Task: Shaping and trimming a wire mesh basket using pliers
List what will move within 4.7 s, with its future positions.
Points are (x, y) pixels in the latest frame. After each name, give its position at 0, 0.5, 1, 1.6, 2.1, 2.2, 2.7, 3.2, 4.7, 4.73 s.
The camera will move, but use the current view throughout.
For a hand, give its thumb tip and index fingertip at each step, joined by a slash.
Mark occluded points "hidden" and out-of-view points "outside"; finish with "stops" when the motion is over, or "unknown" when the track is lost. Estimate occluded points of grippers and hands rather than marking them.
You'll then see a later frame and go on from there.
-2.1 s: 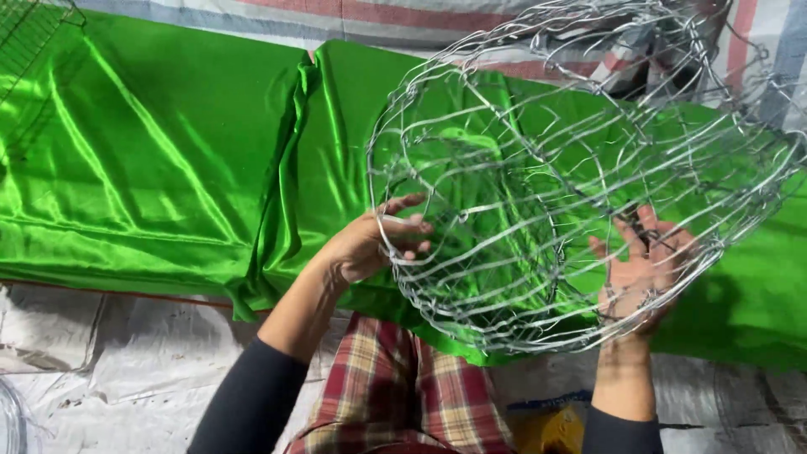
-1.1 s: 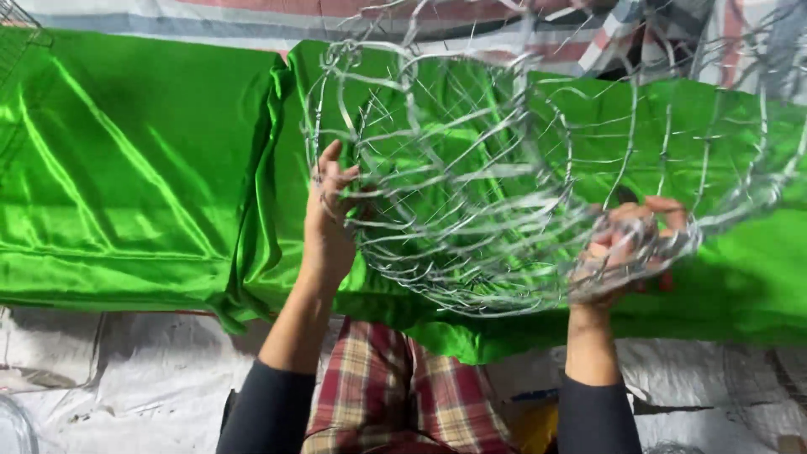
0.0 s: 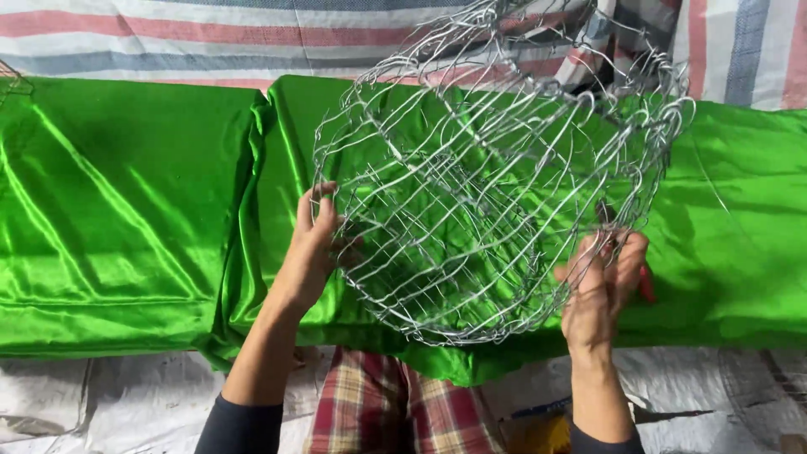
silver wire mesh basket: (498, 170) (506, 175) (525, 201) (492, 170) (497, 181) (497, 184) (479, 189) (489, 194) (480, 155) (478, 156)
left hand: (324, 199)/(329, 181) (301, 187)/(321, 170) (317, 212)/(317, 170) (306, 136)/(346, 128) (300, 234)/(306, 191) (302, 237)/(311, 195) (286, 232)/(306, 187) (353, 251)/(343, 179) (316, 150)/(324, 114) (315, 151)/(323, 115)
right hand: (593, 234)/(605, 233) (592, 252)/(603, 240) (572, 295)/(618, 277) (477, 326)/(524, 302) (668, 260)/(669, 211) (648, 265)/(640, 200) (630, 261)/(622, 214) (638, 176)/(589, 151) (629, 218)/(631, 182) (627, 219)/(630, 184)

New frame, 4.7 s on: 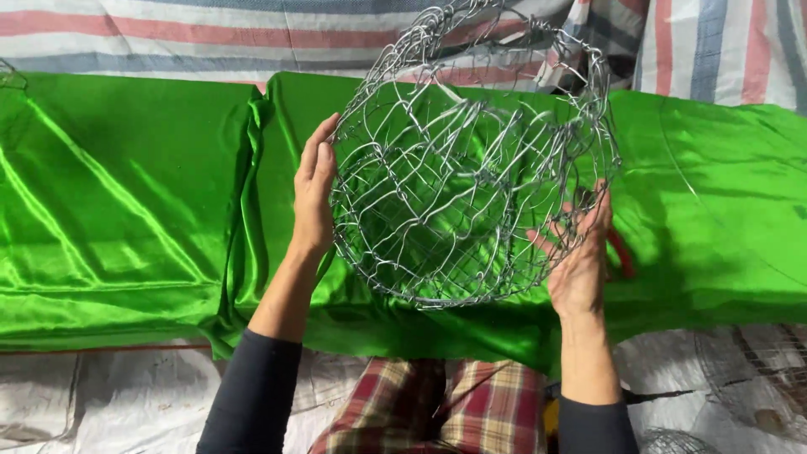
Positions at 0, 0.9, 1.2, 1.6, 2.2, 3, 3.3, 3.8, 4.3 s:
silver wire mesh basket: (473, 158) (478, 178) (470, 175) (466, 182) (456, 184) (461, 166) (464, 173) (465, 178) (467, 188)
left hand: (328, 147)/(333, 116) (360, 257)/(329, 224) (361, 284)/(345, 258) (377, 294)/(378, 276) (374, 279)/(353, 266) (431, 241)/(442, 233) (427, 239)/(443, 236) (418, 239)/(434, 229) (424, 245)/(429, 231)
right hand: (605, 213)/(607, 184) (555, 294)/(568, 255) (555, 293)/(578, 264) (528, 308)/(569, 290) (512, 274)/(529, 265) (500, 265)/(509, 242) (485, 263)/(493, 244) (479, 268)/(488, 238) (498, 269)/(500, 240)

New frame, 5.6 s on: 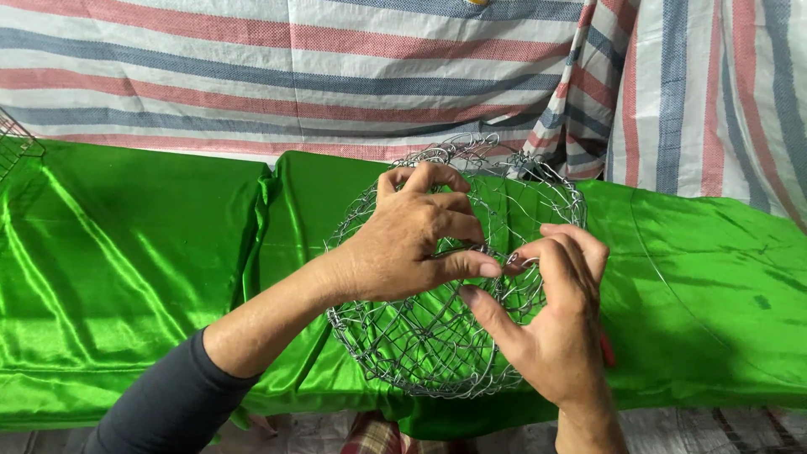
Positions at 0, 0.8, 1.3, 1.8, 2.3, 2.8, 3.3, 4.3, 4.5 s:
left hand: (493, 282)/(473, 254) (487, 269)/(481, 243) (461, 263)/(491, 268) (456, 260)/(504, 274) (456, 279)/(518, 281) (462, 254)/(511, 270) (449, 261)/(484, 243) (469, 261)/(488, 214) (462, 287)/(437, 251)
right hand: (466, 295)/(512, 263) (471, 305)/(516, 261) (469, 310)/(517, 249) (467, 304)/(513, 269) (468, 311)/(508, 264) (468, 309)/(501, 263) (485, 278)/(512, 264) (502, 259)/(510, 241) (489, 253)/(499, 251)

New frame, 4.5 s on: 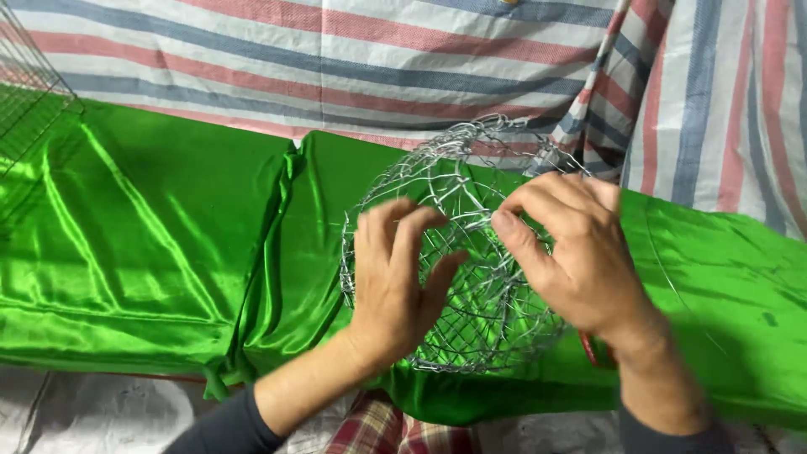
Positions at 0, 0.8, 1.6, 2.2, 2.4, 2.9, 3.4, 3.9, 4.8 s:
silver wire mesh basket: (469, 245) (416, 231) (416, 236) (434, 234) (439, 220) (460, 225) (453, 246) (463, 272) (490, 261)
left hand: (466, 251)/(445, 213) (447, 252)/(448, 225) (447, 248)/(437, 235) (452, 256)/(433, 245) (477, 281)/(433, 235) (478, 282)/(421, 233) (462, 279)/(441, 249) (466, 309)/(435, 260) (393, 299)/(363, 259)
right hand: (494, 218)/(503, 220) (488, 237)/(515, 247) (480, 223)/(474, 250) (661, 279)/(651, 249) (609, 314)/(629, 308) (550, 285)/(572, 213) (525, 287)/(567, 214) (543, 277)/(577, 202) (550, 261)/(578, 193)

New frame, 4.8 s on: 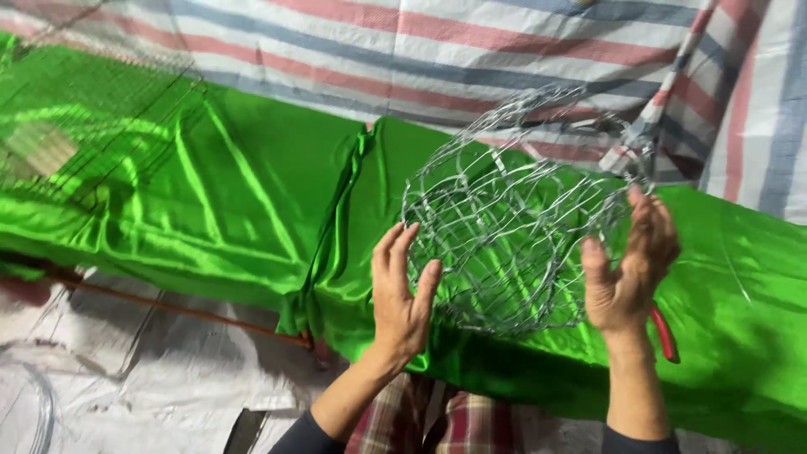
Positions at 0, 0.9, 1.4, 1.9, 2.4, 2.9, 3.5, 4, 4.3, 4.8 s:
silver wire mesh basket: (525, 214) (555, 179) (526, 220) (545, 192) (486, 243) (500, 232) (501, 223) (506, 191) (504, 209) (508, 208)
red-handled pliers: (657, 322) (657, 322) (657, 322) (657, 322) (657, 322) (642, 324) (630, 320) (651, 320) (689, 300) (655, 129)
left hand: (438, 264)/(416, 226) (545, 117)/(546, 90) (409, 217)/(403, 204) (428, 134)/(447, 137) (454, 141)/(471, 149) (469, 72)/(477, 75) (552, 245)/(523, 204) (477, 202)/(500, 161) (476, 197)/(512, 154) (530, 188)/(541, 161)
right hand: (592, 246)/(632, 188) (627, 145)/(600, 120) (666, 241)/(622, 219) (655, 327)/(670, 261) (502, 395)/(511, 372) (612, 366)/(655, 346) (606, 340)/(620, 351) (634, 350)/(632, 349) (685, 347)/(661, 344) (622, 200)/(614, 192)

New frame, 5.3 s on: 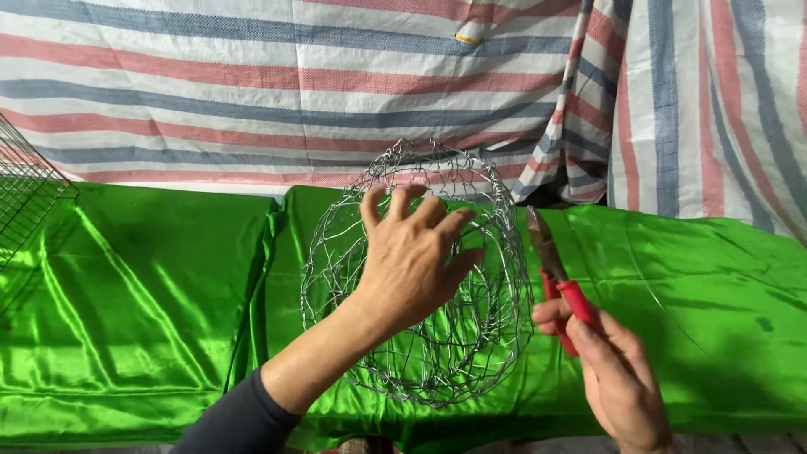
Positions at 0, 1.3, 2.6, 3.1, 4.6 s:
silver wire mesh basket: (419, 272) (420, 248) stops
red-handled pliers: (557, 282) (566, 331) (514, 358) stops
left hand: (484, 253)/(469, 214) (377, 322)/(332, 280) (370, 341)/(377, 324) (368, 340)/(376, 322) (369, 347)/(377, 328)
right hand: (578, 329)/(543, 309) (548, 353)/(565, 359) (475, 297)/(473, 289) (465, 281)/(453, 277) (467, 297)/(457, 290)

